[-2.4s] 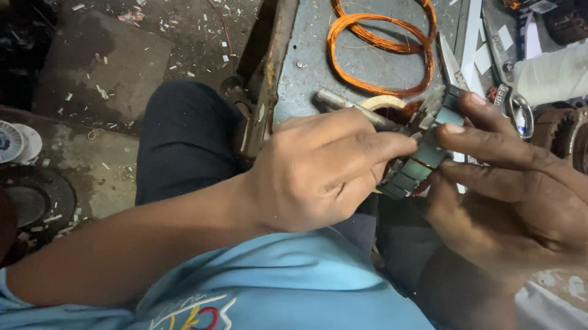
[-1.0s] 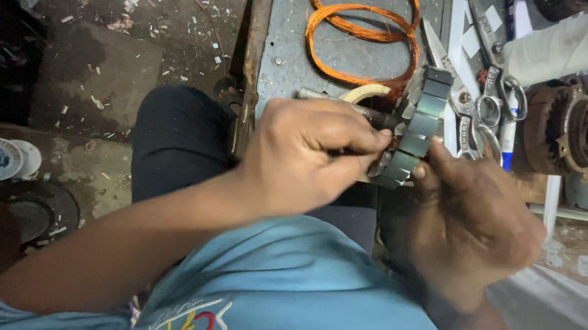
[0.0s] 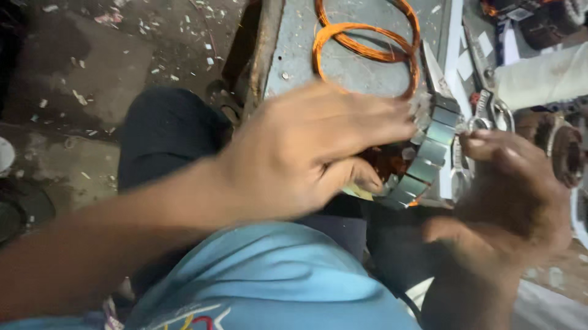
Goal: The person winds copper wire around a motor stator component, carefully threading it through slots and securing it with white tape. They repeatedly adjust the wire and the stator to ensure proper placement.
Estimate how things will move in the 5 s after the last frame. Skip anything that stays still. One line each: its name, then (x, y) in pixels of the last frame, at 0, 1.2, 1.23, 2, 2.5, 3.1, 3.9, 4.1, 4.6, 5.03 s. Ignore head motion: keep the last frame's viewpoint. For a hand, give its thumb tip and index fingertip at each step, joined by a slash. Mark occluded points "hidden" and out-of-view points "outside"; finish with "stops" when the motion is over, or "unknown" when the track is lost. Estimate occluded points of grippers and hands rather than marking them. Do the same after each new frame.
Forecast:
motor stator with steel shaft: (427, 154) (410, 147) (412, 147) (415, 145) (416, 145) (417, 141) (417, 148) (423, 150) (444, 145) (436, 133)
small white insulation paper piece: hidden hidden hidden hidden hidden hidden hidden hidden (412, 170) (444, 206)
left hand: (380, 176)/(418, 124) (369, 166)/(371, 153) (369, 166)/(371, 154) (354, 172)/(374, 138) (351, 165)/(365, 139) (373, 174)/(369, 144) (366, 174)/(370, 165) (378, 170)/(380, 168) (399, 180)/(460, 136) (396, 178)/(454, 124)
right hand: (422, 235)/(506, 133) (401, 188)/(424, 170) (402, 184)/(423, 168) (404, 195)/(438, 163) (404, 196)/(436, 165) (408, 193)/(434, 161) (405, 191)/(450, 175) (401, 182)/(460, 169) (400, 210)/(422, 181) (451, 213)/(458, 203)

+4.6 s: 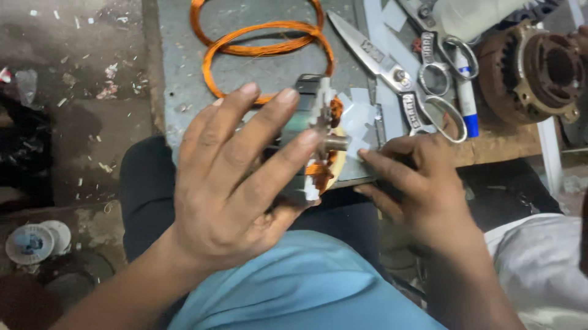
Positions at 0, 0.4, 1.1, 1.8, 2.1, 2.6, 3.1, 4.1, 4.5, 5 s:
motor stator with steel shaft: (308, 138) (303, 127) (281, 148) (281, 141) (277, 142) (273, 138) (273, 137) (279, 140) (302, 141) (306, 153)
small white insulation paper piece: (358, 151) (389, 181) (332, 244) (326, 163) (324, 158) (320, 147) hidden hidden hidden hidden
left hand: (310, 176)/(314, 125) (313, 173)/(311, 114) (302, 258)/(307, 254) (297, 201)/(262, 156) (296, 203)/(259, 157) (294, 199)/(261, 154) (295, 197)/(264, 154) (272, 166)/(264, 140) (277, 163)/(282, 145) (282, 177)/(283, 162)
right hand: (363, 193)/(367, 161) (397, 185)/(402, 173) (357, 241)/(336, 215) (329, 169)/(339, 172) (327, 168)/(332, 172) (331, 163)/(340, 153) (329, 153)/(331, 151) (338, 157)/(335, 142) (324, 168)/(329, 154) (338, 194)/(335, 188)

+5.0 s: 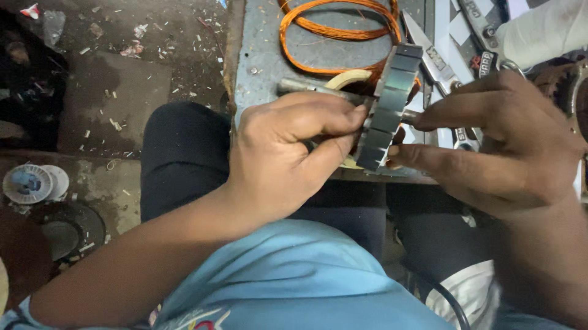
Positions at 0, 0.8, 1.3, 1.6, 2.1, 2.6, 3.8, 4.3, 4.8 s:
motor stator with steel shaft: (388, 110) (383, 94) (380, 101) (373, 95) (389, 100) (369, 82) stops
copper wire coil: (338, 11) (338, 11) (338, 11) outside outside outside outside outside outside
left hand: (347, 137)/(354, 120) (335, 113)/(408, 38) (313, 11)/outside outside outside outside (286, 14)/outside (293, 30)/(284, 20) (320, 64)/(316, 18)
right hand: (399, 161)/(408, 149) (388, 153)/outside (355, 187)/(414, 15) (344, 152)/(411, 18) (349, 171)/(419, 24) unknown

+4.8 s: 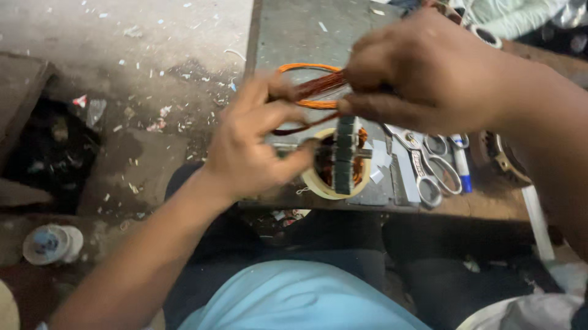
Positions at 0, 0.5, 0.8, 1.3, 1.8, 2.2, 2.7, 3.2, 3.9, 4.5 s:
copper wire coil: (317, 99) (355, 102) (356, 100) (342, 96) (344, 95) (342, 95) (335, 96) (348, 101) (349, 106) (372, 124)
left hand: (311, 145)/(306, 121) (322, 156)/(318, 142) (330, 146)/(323, 138) (330, 144)/(324, 137) (320, 145)/(316, 133) (323, 150)/(316, 142) (329, 154)/(325, 143) (326, 146)/(321, 131) (322, 139)/(318, 132) (324, 117)/(325, 106)
right hand: (348, 113)/(373, 100) (418, 118)/(450, 115) (398, 140)/(413, 112) (363, 139)/(359, 129) (407, 124)/(414, 103) (413, 116)/(414, 96) (367, 153)/(368, 133) (362, 147)/(359, 139) (363, 153)/(362, 140) (368, 179)/(392, 98)

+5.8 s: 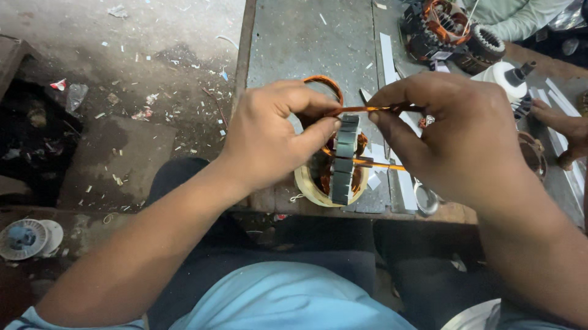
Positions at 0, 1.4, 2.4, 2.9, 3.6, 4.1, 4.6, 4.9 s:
copper wire coil: (390, 136) (385, 136) (404, 142) (409, 139) (378, 153) (377, 160) (376, 163) (374, 164)
left hand: (332, 123)/(333, 110) (336, 126)/(328, 116) (331, 127)/(332, 111) (332, 134)/(336, 121) (330, 138)/(333, 126) (327, 136)/(324, 135) (326, 138)/(326, 135) (324, 137)/(326, 129)
right hand: (380, 121)/(379, 107) (383, 110)/(379, 101) (427, 127)/(418, 110) (472, 131)/(484, 92) (375, 147)/(376, 130) (363, 137)/(370, 137) (366, 145)/(367, 132) (368, 145)/(371, 135)

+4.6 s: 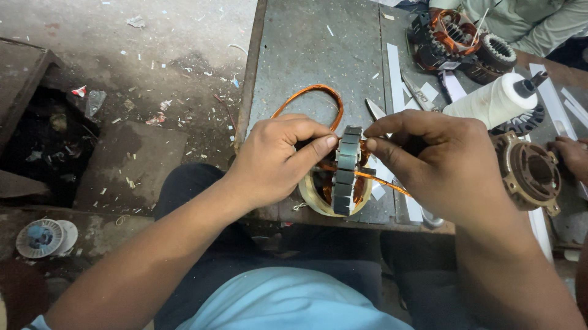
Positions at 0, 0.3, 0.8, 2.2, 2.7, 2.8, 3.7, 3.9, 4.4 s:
motor stator with steel shaft: (346, 171) (346, 171) (349, 171) (360, 165) (370, 161) (372, 158) (375, 164) (364, 164) (357, 168)
copper wire coil: (381, 165) (379, 166) (383, 165) (408, 174) (408, 180) (414, 180) (413, 125) (388, 117) (363, 122)
left hand: (331, 141)/(331, 138) (329, 140)/(331, 132) (328, 156)/(332, 144) (364, 175)/(361, 175) (370, 173)/(368, 168) (370, 175)/(369, 166) (374, 166)/(375, 115) (383, 167)/(399, 118) (346, 159)/(338, 152)
right hand: (370, 147)/(372, 134) (372, 147)/(375, 137) (373, 194)/(379, 150) (444, 149)/(432, 127) (457, 171)/(443, 144) (475, 184)/(453, 151) (400, 148)/(379, 148) (373, 165)/(373, 153) (363, 173)/(363, 156)

